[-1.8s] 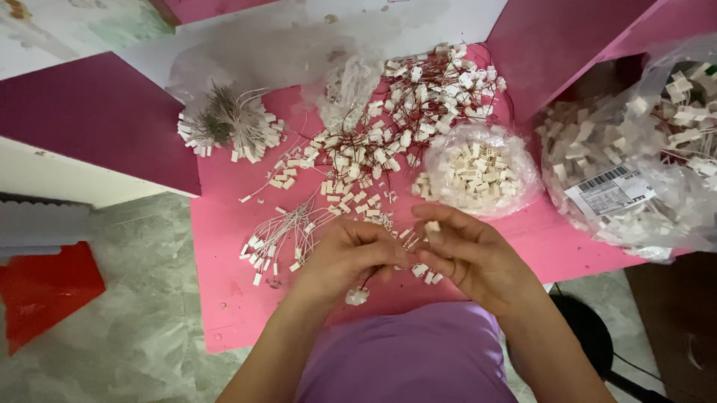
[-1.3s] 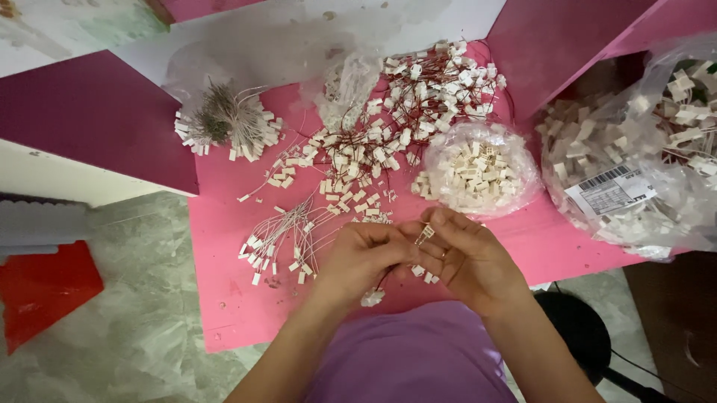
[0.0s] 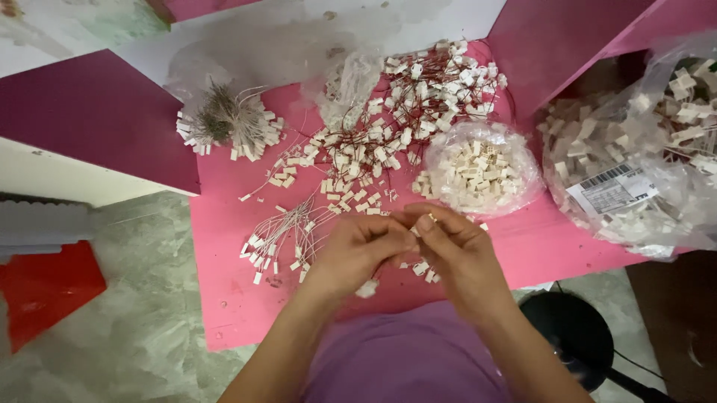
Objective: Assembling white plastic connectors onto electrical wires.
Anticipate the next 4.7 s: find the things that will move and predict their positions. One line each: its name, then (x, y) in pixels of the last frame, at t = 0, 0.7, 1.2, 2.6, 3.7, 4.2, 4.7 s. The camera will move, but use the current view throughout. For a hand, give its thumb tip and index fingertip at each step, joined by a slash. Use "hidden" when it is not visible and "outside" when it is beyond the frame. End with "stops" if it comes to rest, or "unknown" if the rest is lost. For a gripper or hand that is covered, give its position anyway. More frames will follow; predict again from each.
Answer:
red wire with white plug: (379, 270) (383, 274) hidden (387, 258) (393, 238) (378, 235) (389, 233)
white connector housing: (417, 229) (409, 230) (410, 232) (408, 243) (406, 233) (411, 226) (411, 227)
left hand: (405, 238)/(411, 247) (402, 237)/(401, 250) (402, 241)/(395, 246) (365, 223)/(361, 221) (389, 226)/(392, 210) (403, 234)/(401, 221) (402, 237)/(401, 219)
right hand: (425, 220)/(408, 211) (420, 226)/(408, 227) (421, 226)/(409, 226) (415, 232)/(410, 240) (419, 227)/(411, 228) (426, 222)/(417, 223) (428, 221)/(419, 220)

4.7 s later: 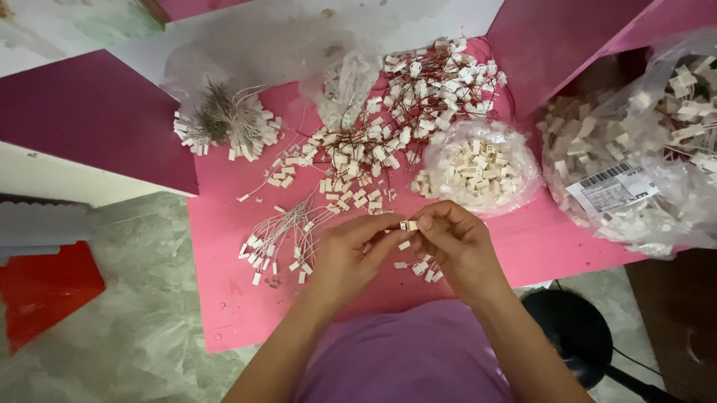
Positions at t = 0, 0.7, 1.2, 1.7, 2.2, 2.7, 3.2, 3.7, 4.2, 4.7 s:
red wire with white plug: (388, 232) (388, 236) (388, 239) (394, 238) (396, 250) (397, 260) (399, 268) (378, 300) (403, 317) (419, 279)
white connector housing: (410, 225) (405, 237) (408, 234) (407, 234) (408, 239) (398, 247) (418, 239) (371, 274) (393, 289) (424, 246)
white wire with white plug: hidden hidden hidden hidden hidden hidden hidden (356, 234) (366, 243) (369, 278)
left hand: (401, 236)/(400, 217) (395, 246)/(396, 233) (400, 246)/(397, 226) (397, 248)/(396, 230) (397, 248)/(401, 226) (386, 254)/(391, 244) (294, 267)/(288, 261) (349, 265)/(344, 252) (357, 221)/(364, 217) (392, 233)/(402, 233)
right hand: (427, 220)/(418, 218) (418, 229)/(412, 233) (427, 226)/(418, 229) (427, 226)/(418, 228) (428, 232)/(420, 237) (410, 240)/(402, 243) (424, 223)/(417, 229) (355, 257)/(355, 268) (375, 271)/(375, 278) (414, 219)/(404, 217)

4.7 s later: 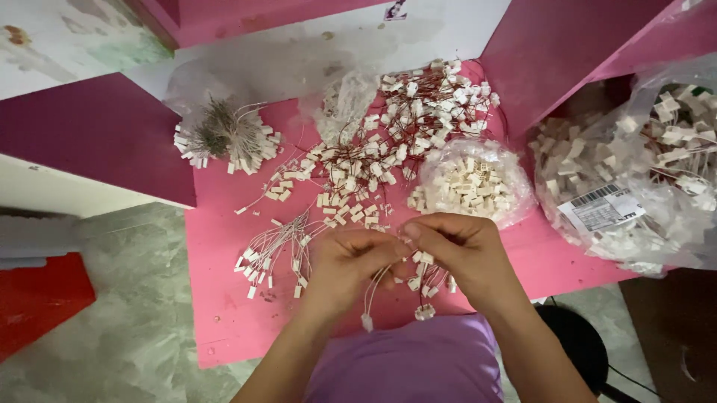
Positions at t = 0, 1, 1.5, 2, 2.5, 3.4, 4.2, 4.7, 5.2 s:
red wire with white plug: (421, 291) (410, 283) hidden hidden hidden (411, 278) (400, 284) (386, 254) (396, 283)
white connector housing: (426, 259) (423, 251) (411, 252) (414, 247) (420, 253) (428, 261) (428, 260) (424, 241) (426, 252)
white wire with white plug: (372, 289) (354, 305) (352, 304) (357, 303) (371, 287) (387, 267) (383, 283) (394, 243) (407, 254)
left hand: (395, 245)/(405, 245) (401, 269)/(405, 284) (401, 264)/(403, 277) (408, 259)/(411, 271) (404, 259)/(398, 265) (370, 240)/(364, 236) (414, 254)/(419, 240) (416, 252)/(416, 238) (420, 265)/(421, 250)
right hand: (417, 231)/(406, 229) (424, 229)/(416, 240) (413, 239)/(408, 237) (416, 234)/(408, 237) (410, 235)/(404, 235) (425, 243)/(425, 262) (426, 243)/(422, 251) (440, 232)/(424, 235) (436, 246)/(431, 251)

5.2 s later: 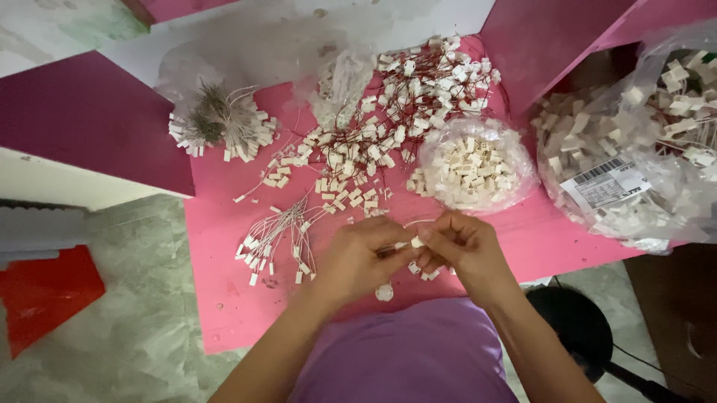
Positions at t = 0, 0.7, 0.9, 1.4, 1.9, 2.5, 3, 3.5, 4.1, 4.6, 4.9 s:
left hand: (411, 256)/(411, 240) (402, 265)/(405, 247) (365, 254)/(365, 240) (314, 200)/(310, 188) (338, 215)/(331, 194) (349, 209)/(346, 184) (342, 198)/(348, 185) (367, 194)/(348, 180) (365, 196)/(344, 179) (359, 193)/(348, 189) (364, 200)/(362, 186)
right hand: (427, 235)/(423, 241) (463, 182)/(465, 160) (459, 184)/(462, 164) (400, 193)/(394, 187) (361, 208)/(351, 184) (358, 213)/(354, 186) (371, 196)/(366, 181) (380, 204)/(373, 180) (369, 190)/(372, 180) (377, 178)/(370, 187) (367, 186)/(354, 192)

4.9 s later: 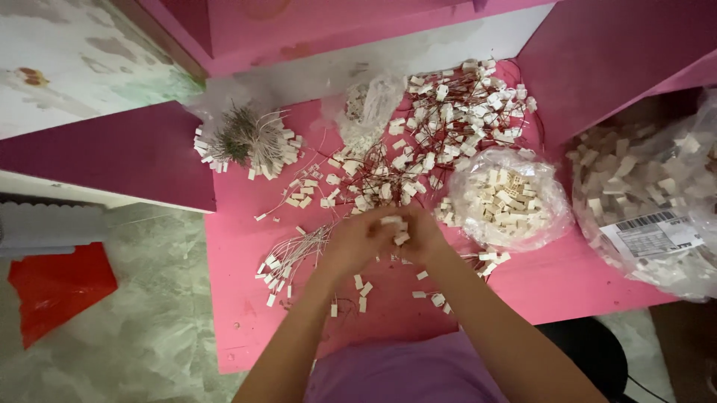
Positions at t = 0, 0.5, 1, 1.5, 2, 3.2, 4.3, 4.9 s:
handful of white connector housings: (398, 231) (406, 238) (387, 249) (407, 262) hidden (456, 281) (461, 320) (472, 309)
red wire with white plug: hidden hidden (358, 232) (375, 257) (389, 297) (377, 314) (382, 309) (412, 296)
white connector housing: hidden hidden hidden hidden hidden (428, 260) (419, 278) (426, 282)
left hand: (394, 227)/(393, 211) (345, 207)/(334, 187) (364, 235)/(357, 217) (371, 239)/(377, 235) (405, 271)/(407, 270) (403, 293)/(407, 299) (405, 286)/(409, 294) (402, 305)/(402, 314)
right hand: (397, 208)/(382, 213) (395, 222)/(379, 221) (369, 226)/(365, 238) (377, 279)/(385, 278) (417, 253)/(411, 251) (436, 273)/(425, 252) (429, 295)/(408, 275) (438, 269)/(432, 265)

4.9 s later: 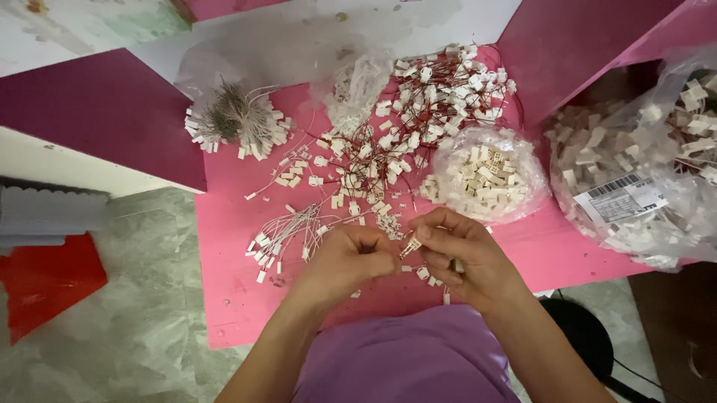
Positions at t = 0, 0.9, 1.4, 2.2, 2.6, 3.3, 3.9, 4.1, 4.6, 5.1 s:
handful of white connector housings: (457, 265) hidden hidden (413, 256) (438, 263) (441, 265) (451, 266) (451, 262) hidden hidden
red wire with white plug: (400, 256) (403, 240) (420, 236) (383, 259) (406, 246) (393, 245) (382, 245) (392, 240) (401, 242) (406, 243)
white connector housing: (413, 243) (410, 236) (442, 236) (400, 249) (413, 249) (410, 243) (413, 235) stops
left hand: (391, 265)/(391, 273) (396, 252)/(399, 253) (366, 229)/(373, 232) (384, 231)/(386, 218) (401, 239)/(408, 222) (403, 246)/(405, 231) (403, 245)/(406, 230) stops
right hand: (424, 230)/(418, 228) (422, 229)/(420, 225) (447, 227)/(442, 230) (404, 241)/(401, 249) (417, 238)/(414, 247) (419, 240)/(411, 244) (429, 230)/(428, 229) (427, 233)/(431, 235) stops

